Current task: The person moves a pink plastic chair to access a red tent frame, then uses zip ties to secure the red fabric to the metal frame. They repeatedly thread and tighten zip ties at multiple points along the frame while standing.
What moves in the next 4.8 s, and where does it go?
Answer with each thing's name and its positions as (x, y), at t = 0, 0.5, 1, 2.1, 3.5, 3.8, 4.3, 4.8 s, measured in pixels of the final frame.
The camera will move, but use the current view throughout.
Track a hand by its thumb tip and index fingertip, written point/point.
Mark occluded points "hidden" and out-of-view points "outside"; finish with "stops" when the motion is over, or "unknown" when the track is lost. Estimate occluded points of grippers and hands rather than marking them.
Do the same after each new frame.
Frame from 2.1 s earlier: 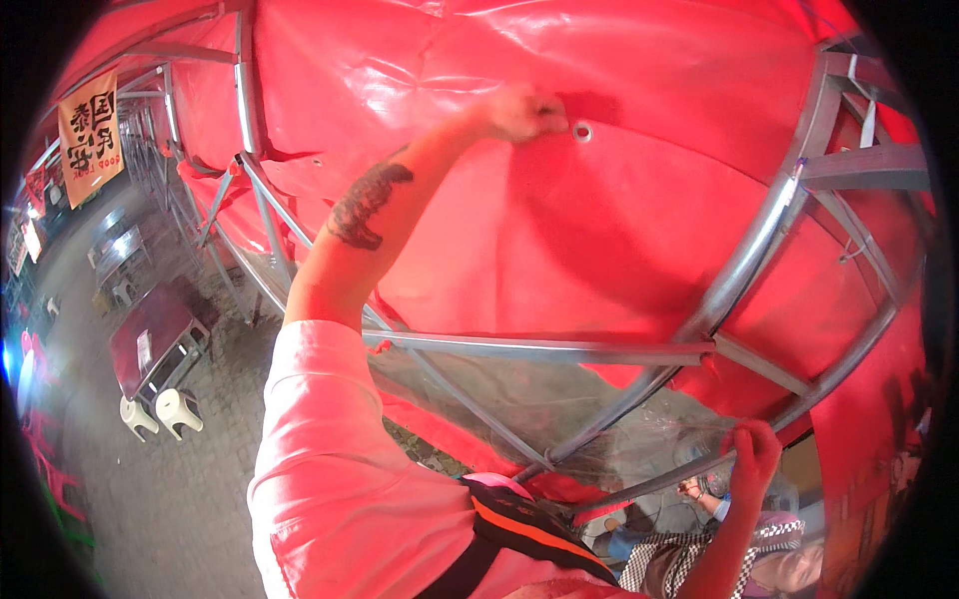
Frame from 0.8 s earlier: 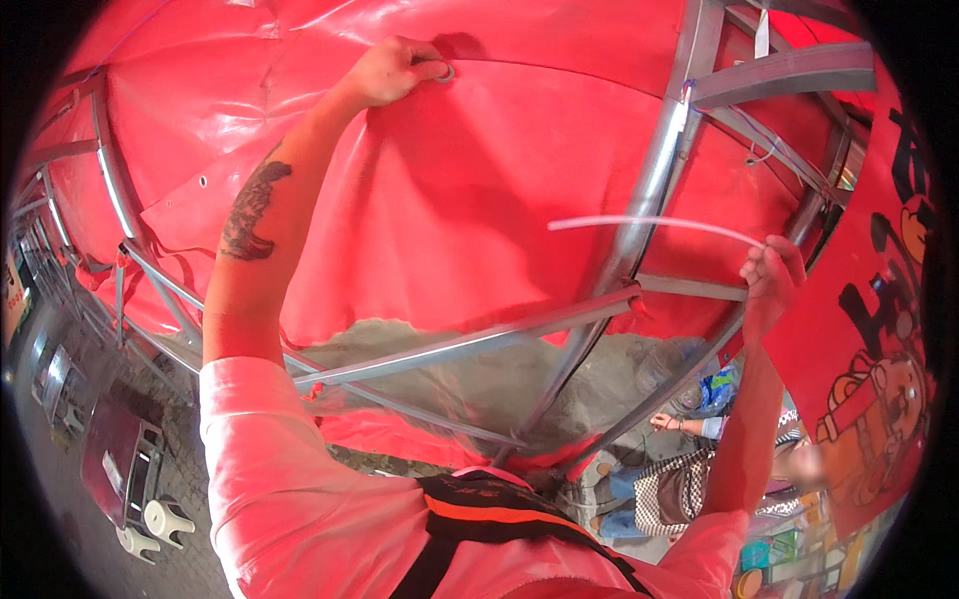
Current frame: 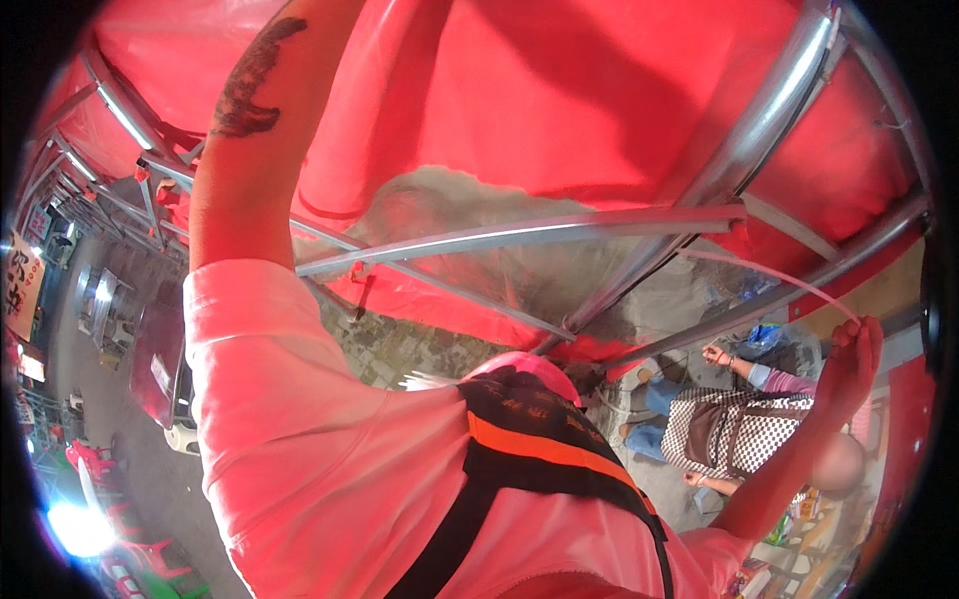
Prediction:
red tarp side panel with grommets: (509, 105) (513, 99) (549, 93) (519, 107) (543, 120) (560, 89) (566, 104) (505, 188)
white zip tie: (779, 276) (704, 362) (663, 329) hidden (693, 423) (740, 400) (739, 424) (704, 419)
left hand: outside outside outside outside (566, 10)/(549, 4) outside unknown
right hand: (865, 337)/(863, 317) (794, 386)/(799, 369) (755, 369)/(758, 360) (788, 366)/(786, 368) (785, 397)/(788, 381) (818, 393)/(826, 368) (796, 436)/(804, 416) (767, 366)/(770, 347)

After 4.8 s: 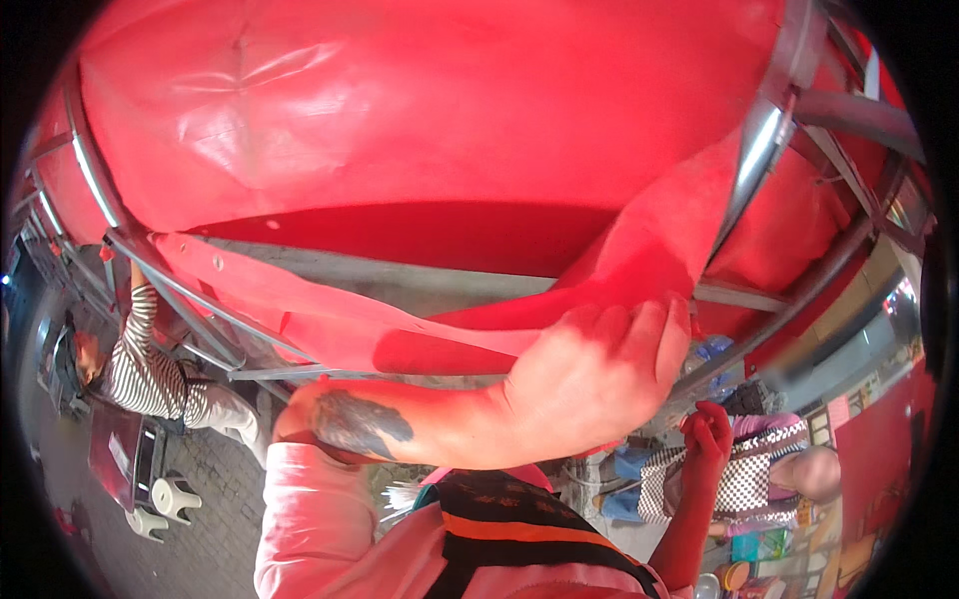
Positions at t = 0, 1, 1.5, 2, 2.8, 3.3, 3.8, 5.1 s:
red tarp side panel with grommets: (465, 332) hidden hidden hidden (425, 188) (359, 288) stops
white zip tie: (654, 476) (590, 479) hidden hidden (653, 465) (591, 308) (446, 408) (508, 448)
right hand: (700, 422)/(701, 406) (623, 515)/(615, 511) (641, 548)/(634, 543) (653, 495)/(643, 492) (736, 447)/(727, 439) (720, 290)/(707, 264) (501, 343)/(489, 334) (533, 377)/(518, 370)

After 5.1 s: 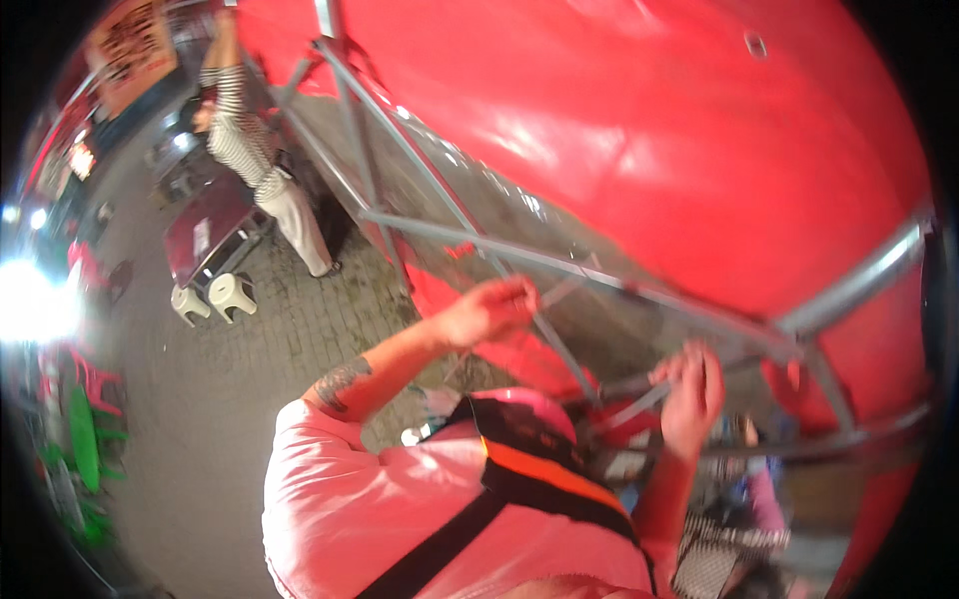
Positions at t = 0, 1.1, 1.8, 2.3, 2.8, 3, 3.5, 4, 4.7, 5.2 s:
white zip tie: (635, 409) (654, 357) (663, 366) (652, 366) (654, 386) (654, 388) (651, 383) (663, 387) (682, 376) (668, 377)
white zip tie: (557, 292) (619, 308) (642, 280) (647, 308) (683, 335) (687, 346) (687, 348) (634, 317) (690, 336) (693, 346)
left hand: (523, 309)/(530, 312) (602, 310)/(603, 305) (612, 286)/(623, 284) (651, 314)/(652, 314) (673, 330)/(669, 332) (676, 337)/(673, 342) (680, 341)/(678, 349) (678, 339)/(692, 334) (679, 332)/(671, 344) (686, 341)/(677, 356)
right hand: (694, 360)/(684, 347) (678, 317)/(670, 308) (685, 330)/(678, 310) (677, 333)/(676, 310) (714, 359)/(699, 313) (719, 368)/(710, 322) (702, 363)/(695, 312) (711, 345)/(705, 317) (733, 348)/(729, 318) (727, 362)/(720, 319)

